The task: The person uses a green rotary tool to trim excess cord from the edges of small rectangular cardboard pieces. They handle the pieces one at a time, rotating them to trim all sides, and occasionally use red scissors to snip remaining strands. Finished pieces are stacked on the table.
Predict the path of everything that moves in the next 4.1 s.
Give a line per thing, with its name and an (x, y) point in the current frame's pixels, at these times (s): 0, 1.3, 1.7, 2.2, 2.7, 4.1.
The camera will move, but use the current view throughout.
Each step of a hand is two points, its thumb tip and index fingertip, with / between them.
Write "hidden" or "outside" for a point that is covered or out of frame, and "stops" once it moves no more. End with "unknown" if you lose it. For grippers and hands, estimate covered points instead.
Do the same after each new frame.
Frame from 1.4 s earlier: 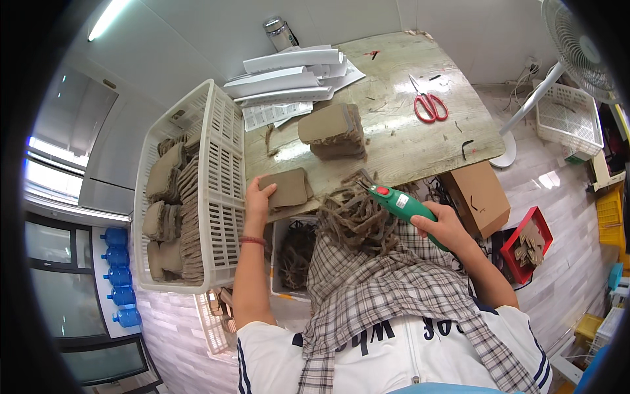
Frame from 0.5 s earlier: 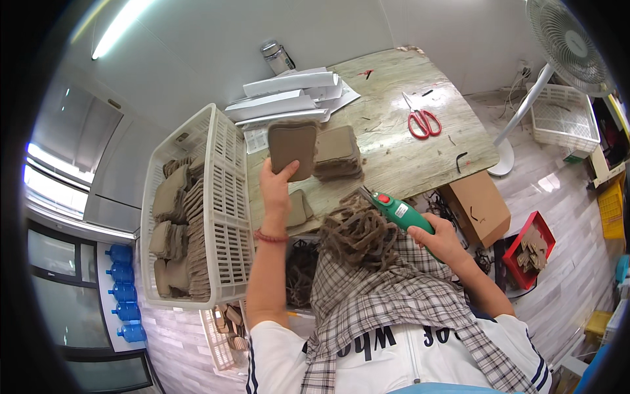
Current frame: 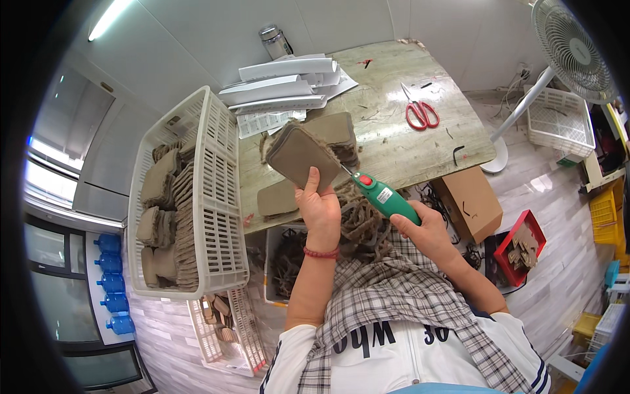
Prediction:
green electric cutter: (388, 200) (403, 189) (410, 199) (405, 211) (398, 214) (373, 219)
brown rectangular piece: (301, 158) (344, 181) (339, 188) (348, 210) (346, 225) (343, 241)
left hand: (313, 169)/(298, 160) (354, 194)/(344, 180) (339, 203)/(334, 183) (344, 223)/(342, 200) (338, 236)/(342, 213) (334, 227)/(335, 221)
right hand: (395, 218)/(397, 213) (410, 210)/(410, 203) (420, 220)/(420, 208) (414, 232)/(418, 214) (412, 230)/(413, 225) (389, 232)/(390, 230)

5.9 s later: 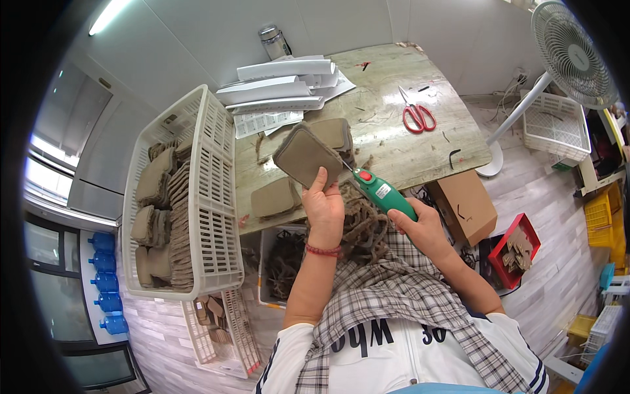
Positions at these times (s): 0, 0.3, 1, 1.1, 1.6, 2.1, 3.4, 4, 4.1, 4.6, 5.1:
green electric cutter: (386, 196) (385, 195) (395, 186) (397, 186) (403, 208) (390, 208) (386, 217) (403, 208) (401, 212) (398, 216) (392, 214)
brown rectangular piece: (307, 158) (317, 160) (343, 179) (343, 181) (333, 198) (343, 212) (342, 226) (328, 209) (326, 208) (333, 211) (346, 219)
left hand: (322, 169)/(309, 161) (332, 173)/(319, 164) (357, 194)/(347, 181) (354, 198)/(346, 183) (331, 216)/(329, 189) (338, 228)/(338, 200) (337, 213)/(339, 208) (316, 198)/(316, 192) (313, 197)/(314, 191) (322, 198)/(322, 193) (339, 206)/(340, 200)
right hand: (392, 214)/(395, 210) (391, 213)/(394, 209) (401, 203)/(402, 204) (405, 204)/(406, 205) (413, 226)/(417, 212) (399, 226)/(403, 217) (399, 233)/(400, 225) (415, 225)/(417, 218) (413, 228)/(416, 220) (410, 234)/(413, 222) (403, 233)/(408, 217)

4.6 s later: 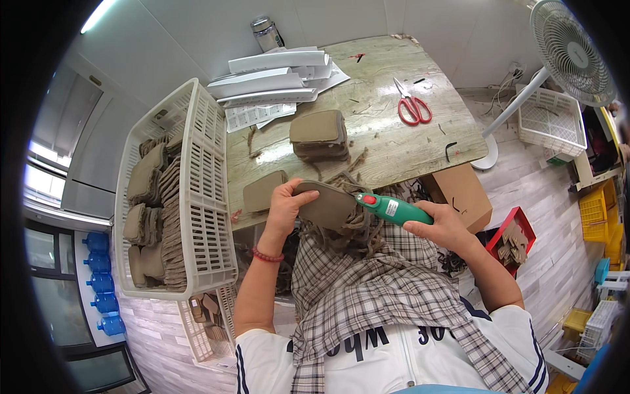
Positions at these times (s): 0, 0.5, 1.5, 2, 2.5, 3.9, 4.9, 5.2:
green electric cutter: (395, 210) (388, 208) (402, 206) (397, 212) (386, 208) (385, 210) (378, 203) (385, 201)
brown rectangular piece: (328, 205) (341, 213) (334, 208) (337, 211) (344, 213) (321, 212) (286, 184) (308, 183)
left hand: (316, 192)/(316, 187) (334, 200)/(335, 194) (324, 193)/(324, 187) (327, 196)/(328, 189) (335, 198)/(335, 191) (312, 197)/(312, 193) (277, 190)/(274, 179) (301, 191)/(295, 177)
right hand: (407, 228)/(410, 216) (400, 227)/(405, 211) (413, 225)/(418, 212) (411, 231)/(415, 213) (400, 226)/(405, 210) (397, 228)/(403, 210) (388, 220)/(392, 215) (394, 221)/(396, 214)

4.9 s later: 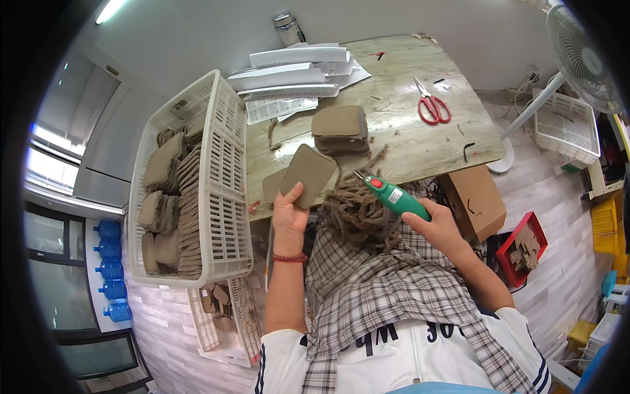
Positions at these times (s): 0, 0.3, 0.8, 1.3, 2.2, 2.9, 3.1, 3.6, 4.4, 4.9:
green electric cutter: (397, 199) (403, 198) (401, 197) (418, 186) (416, 188) (408, 187) (412, 186) (411, 188) (421, 175) (433, 178)
brown rectangular piece: (308, 175) (331, 175) (343, 181) (282, 183) (290, 180) stops
brown rectangular piece: (337, 121) (337, 121) (337, 121) (337, 121) (332, 126) (335, 130) (348, 132) (347, 133) (375, 148) (375, 163)
left hand: (297, 182)/(294, 172) (321, 184)/(315, 170) (333, 188)/(327, 176) (273, 181)/(266, 170) (318, 142)/(307, 129) (334, 140)/(324, 133) (351, 142)/(336, 132) (355, 143)/(337, 134) (381, 160)/(368, 147) (376, 175)/(365, 158)
right hand: (406, 217)/(410, 212) (412, 217)/(414, 211) (409, 217)/(412, 211) (425, 203)/(426, 200) (423, 205)/(425, 203) (414, 207)/(416, 204) (416, 205)/(417, 202) (415, 207)/(416, 203) (425, 196)/(425, 192) (438, 198)/(437, 194)

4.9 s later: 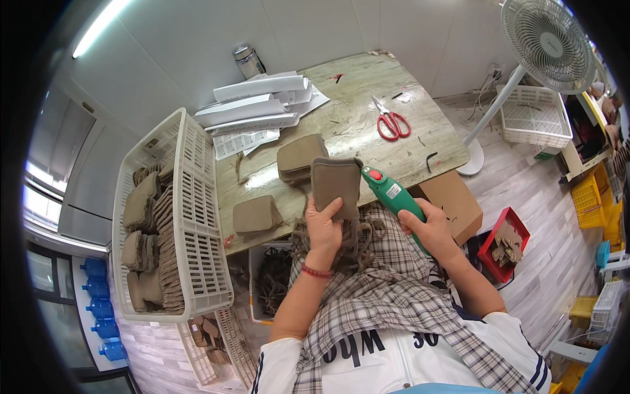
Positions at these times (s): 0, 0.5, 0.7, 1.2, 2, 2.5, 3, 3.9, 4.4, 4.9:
green electric cutter: (395, 195) (396, 211) (393, 215) (385, 212) (381, 232) (373, 233) (370, 222) (384, 218) (375, 206) (376, 208)
brown rectangular piece: (336, 188) (328, 197) (329, 203) (339, 218) (317, 230) (330, 241) (257, 219) (251, 215) stops
brown rectangular piece: (300, 154) (300, 154) (300, 154) (300, 154) (300, 154) (300, 154) (300, 154) (298, 154) (296, 172) (308, 176)
left hand: (340, 199)/(328, 183) (324, 208)/(319, 188) (327, 215)/(322, 194) (336, 227)/(335, 207) (310, 221)/(308, 214) (327, 233)/(327, 225) (252, 211)/(249, 202) (289, 169)/(276, 160) (311, 179)/(292, 170) (323, 184)/(304, 173)
right hand: (401, 213)/(401, 210) (404, 230)/(408, 220) (403, 233)/(406, 218) (395, 230)/(398, 223) (394, 247)/(397, 236) (386, 250)/(388, 238) (381, 237)/(383, 233) (392, 233)/(396, 232) (383, 225)/(385, 221) (383, 226)/(386, 225)

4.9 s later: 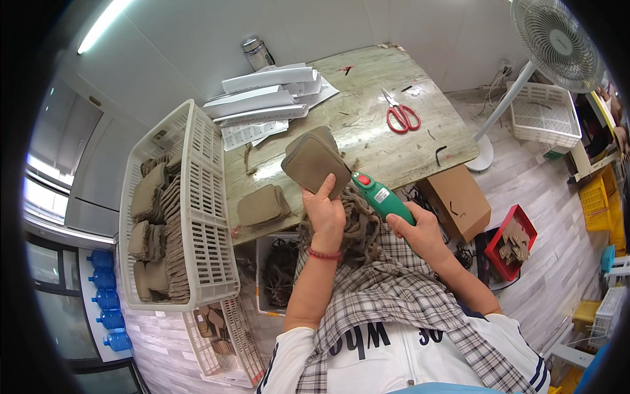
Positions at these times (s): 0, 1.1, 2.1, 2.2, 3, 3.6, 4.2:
green electric cutter: (384, 200) (401, 201) (392, 214) (392, 215) (388, 227) (378, 227) (386, 211)
brown rectangular piece: (316, 166) (337, 197) (341, 225) (339, 226) (323, 224) (339, 236) (254, 204)
left hand: (331, 175)/(313, 164) (339, 214)/(335, 188) (332, 238)/(341, 212) (330, 237)/(338, 214) (314, 217)/(314, 209) (333, 228)/(335, 221) (244, 200)/(238, 192)
right hand: (391, 219)/(394, 217) (411, 220)/(413, 211) (404, 231)/(406, 225) (404, 232)/(407, 227) (402, 242)/(403, 231) (392, 243)/(394, 230) (397, 227)/(398, 224)

